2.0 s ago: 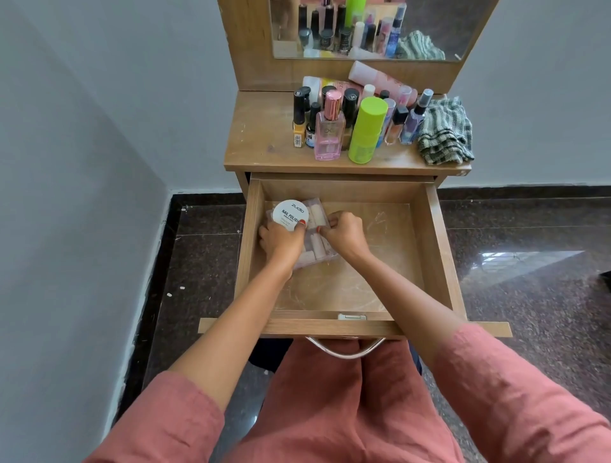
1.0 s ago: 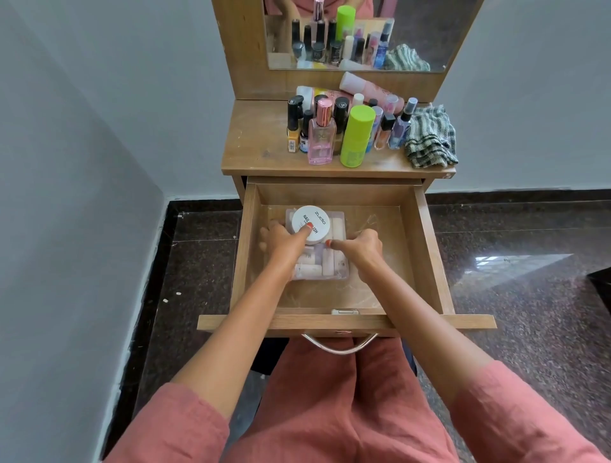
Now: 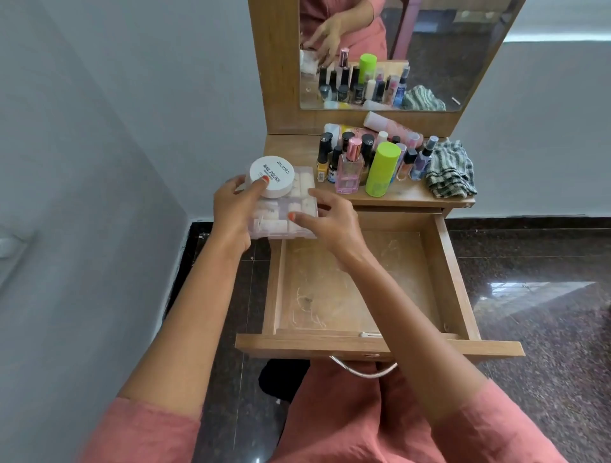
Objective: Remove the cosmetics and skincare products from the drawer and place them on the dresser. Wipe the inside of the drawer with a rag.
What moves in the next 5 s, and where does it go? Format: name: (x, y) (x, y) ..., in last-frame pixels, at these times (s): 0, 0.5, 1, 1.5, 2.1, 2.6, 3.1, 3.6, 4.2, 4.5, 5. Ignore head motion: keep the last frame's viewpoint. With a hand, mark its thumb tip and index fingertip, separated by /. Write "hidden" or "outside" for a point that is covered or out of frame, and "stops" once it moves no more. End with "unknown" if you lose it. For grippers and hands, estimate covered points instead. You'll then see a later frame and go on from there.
clear plastic box: (283, 205) (276, 175) (285, 165) stops
round white nail polish remover jar: (272, 177) (266, 152) (275, 142) stops
green checked rag: (451, 170) (451, 170) (451, 170) (451, 170) (451, 170) (451, 170) (449, 165) (458, 174) (462, 213) (439, 255) (381, 286)
left hand: (263, 178)/(251, 175) (261, 152)/(256, 156) (270, 143)/(267, 148) (263, 162)/(269, 165) (324, 221)/(320, 208) (429, 197)/(424, 189) (443, 185)/(428, 176) (450, 188)/(445, 185) (451, 201)/(459, 215) (430, 230)/(430, 239) (371, 260)/(366, 263)
right hand: (287, 214)/(307, 190) (287, 195)/(283, 166) (288, 199)/(287, 184) (302, 218)/(297, 193) (366, 237)/(358, 228) (466, 186)/(466, 186) (466, 158)/(459, 186) (466, 167)/(476, 177) (470, 216)/(473, 208) (449, 250)/(443, 237) (387, 270)/(373, 275)

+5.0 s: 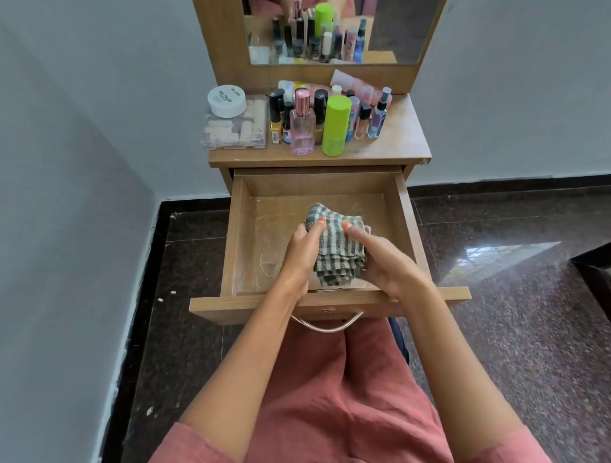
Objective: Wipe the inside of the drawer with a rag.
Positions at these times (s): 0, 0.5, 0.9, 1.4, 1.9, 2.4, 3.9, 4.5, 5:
green checked rag: (337, 244) (339, 238) (335, 234) (365, 222) (357, 213) (280, 215) (345, 211) (342, 213) (366, 212)
left hand: (325, 219)/(323, 223) (269, 197)/(268, 194) (246, 198)/(236, 178) (242, 200)/(237, 180) (242, 201)/(238, 183) (242, 200)/(238, 181) (239, 203)/(240, 184) stops
right hand: (339, 226)/(329, 234) (342, 230)/(345, 216) (326, 231)/(342, 202) (355, 228)/(366, 204) (336, 210)/(350, 196) (264, 217)/(269, 192) (341, 213)/(337, 193) (334, 216)/(329, 194) (371, 216)/(365, 197)

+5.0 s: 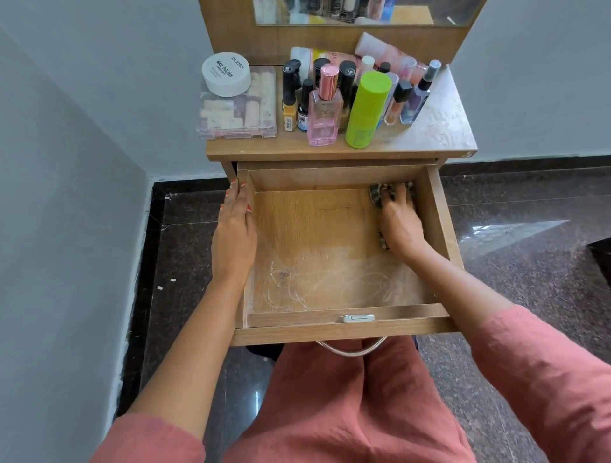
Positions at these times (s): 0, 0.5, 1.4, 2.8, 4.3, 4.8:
green checked rag: (390, 208) (399, 264) (300, 216) (304, 278) (359, 222) (309, 274)
right hand: (397, 214)/(389, 190) (398, 269)/(401, 251) (288, 214)/(281, 189) (306, 302)/(289, 310) (340, 228)/(339, 198) (322, 290)/(298, 289)

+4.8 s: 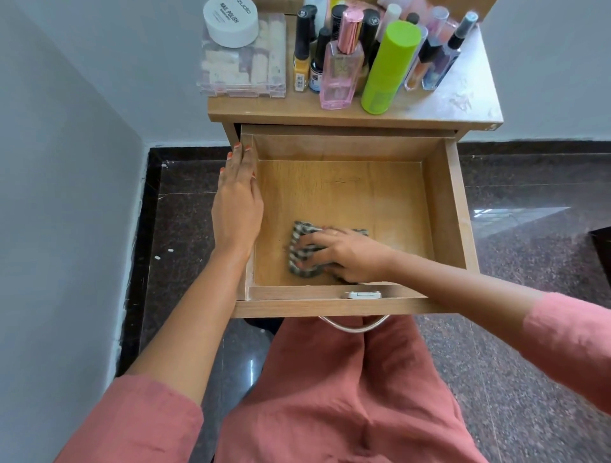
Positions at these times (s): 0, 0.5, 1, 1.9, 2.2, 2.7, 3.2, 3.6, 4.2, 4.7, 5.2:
green checked rag: (314, 249) (384, 216) (354, 260) (362, 260) (391, 261) (395, 204) (393, 229) (391, 253) (317, 261) (393, 261) (390, 214)
right hand: (327, 266)/(302, 264) (400, 228)/(382, 212) (377, 265)/(350, 273) (382, 272)/(357, 274) (421, 263)/(383, 266) (409, 208)/(381, 184) (413, 246)/(401, 209) (410, 267)/(406, 247) (338, 271)/(330, 250) (426, 261)/(408, 246) (419, 217)/(401, 190)

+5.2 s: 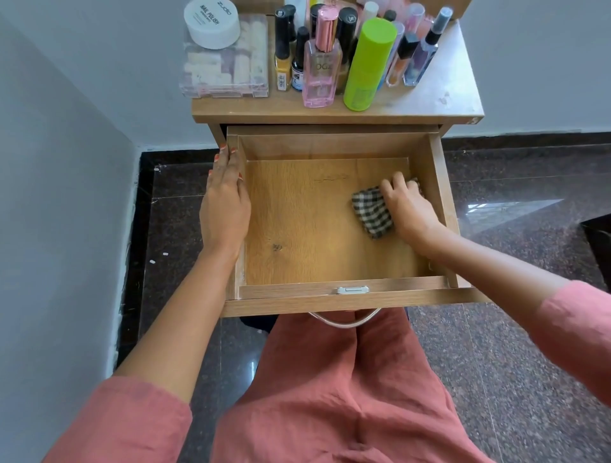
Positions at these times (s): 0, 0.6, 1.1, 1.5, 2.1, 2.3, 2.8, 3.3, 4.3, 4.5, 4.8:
green checked rag: (377, 209) (369, 174) (260, 175) (261, 186) (263, 261) (299, 217) (385, 155) (349, 153) (306, 153) (273, 156) (254, 156)
right hand: (405, 211)/(387, 185) (395, 169)/(389, 157) (272, 174)/(266, 153) (273, 193)/(261, 173) (289, 251)/(259, 246) (305, 214)/(296, 204) (392, 160)/(408, 162) (351, 165)/(390, 147) (311, 164)/(330, 146) (277, 162)/(282, 142) (256, 164)/(254, 144)

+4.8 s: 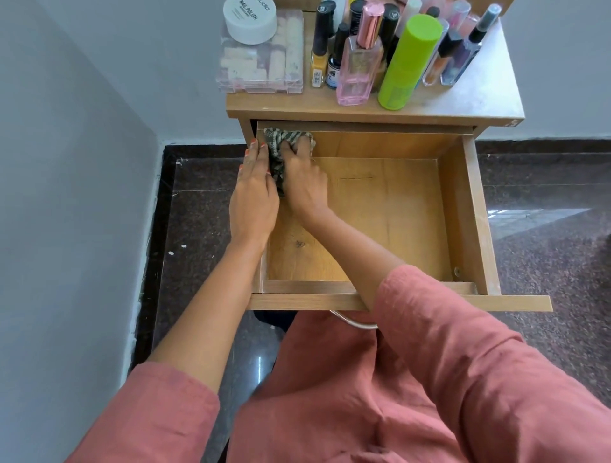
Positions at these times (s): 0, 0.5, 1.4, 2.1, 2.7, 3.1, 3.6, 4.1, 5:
green checked rag: (284, 153) (299, 163) (288, 183) (284, 225) (283, 184) (288, 251) (281, 263) (287, 249) (278, 254)
right hand: (284, 161)/(283, 141) (293, 163)/(292, 154) (289, 168)/(276, 177) (296, 236)/(277, 207) (280, 173)/(268, 162) (283, 251)/(281, 241) (298, 255)/(274, 267) (298, 232)/(278, 221) (287, 249)/(275, 248)

